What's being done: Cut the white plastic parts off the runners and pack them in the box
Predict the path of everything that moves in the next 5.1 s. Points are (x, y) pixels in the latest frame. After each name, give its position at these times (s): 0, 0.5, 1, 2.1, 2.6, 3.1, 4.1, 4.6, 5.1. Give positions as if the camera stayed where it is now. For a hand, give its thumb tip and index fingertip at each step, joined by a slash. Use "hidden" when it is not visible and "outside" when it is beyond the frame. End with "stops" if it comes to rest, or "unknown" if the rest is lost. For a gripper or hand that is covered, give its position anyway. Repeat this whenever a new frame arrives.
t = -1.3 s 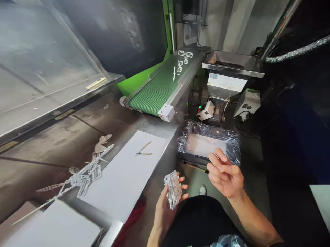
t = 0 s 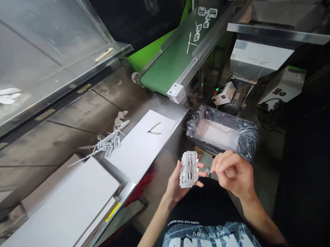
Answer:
stack of white plastic parts: (189, 169) (216, 157) (211, 131) (216, 121) (215, 127) (212, 122) (213, 121) (213, 122) (214, 124)
white slotted plastic part: hidden hidden (226, 138) (223, 129) hidden hidden hidden hidden hidden
white slotted plastic part: hidden hidden hidden hidden hidden (218, 134) (221, 142) (221, 136) (220, 134)
left hand: (181, 160)/(198, 157) (220, 154)/(220, 154) (215, 130)/(216, 132) (217, 123)/(218, 122) unknown
right hand: (215, 171)/(221, 173) (220, 164)/(216, 143) (228, 134)/(227, 137) (223, 129)/(226, 128) (219, 128)/(219, 126) (221, 132)/(220, 131) (223, 142)/(224, 141) (220, 137)/(223, 139) (221, 134)/(222, 135)

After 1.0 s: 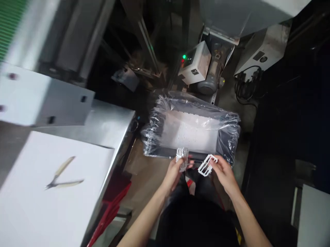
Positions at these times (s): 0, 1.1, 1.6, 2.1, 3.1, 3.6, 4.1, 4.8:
stack of white plastic parts: (182, 158) (190, 118) (190, 126) (184, 119) (185, 118) (186, 120) (187, 122) (188, 125)
white slotted plastic part: (207, 165) (200, 121) hidden hidden hidden hidden hidden hidden
white slotted plastic part: hidden hidden hidden (195, 133) (200, 141) (199, 131) stops
left hand: (188, 156)/(190, 155) (192, 122)/(192, 120) unknown
right hand: (209, 160)/(208, 158) (200, 120)/(203, 119) (195, 126)/(195, 123) (199, 131)/(197, 128) (202, 140)/(203, 138) (198, 134)/(202, 135) (198, 131)/(200, 130) (199, 133)/(197, 128)

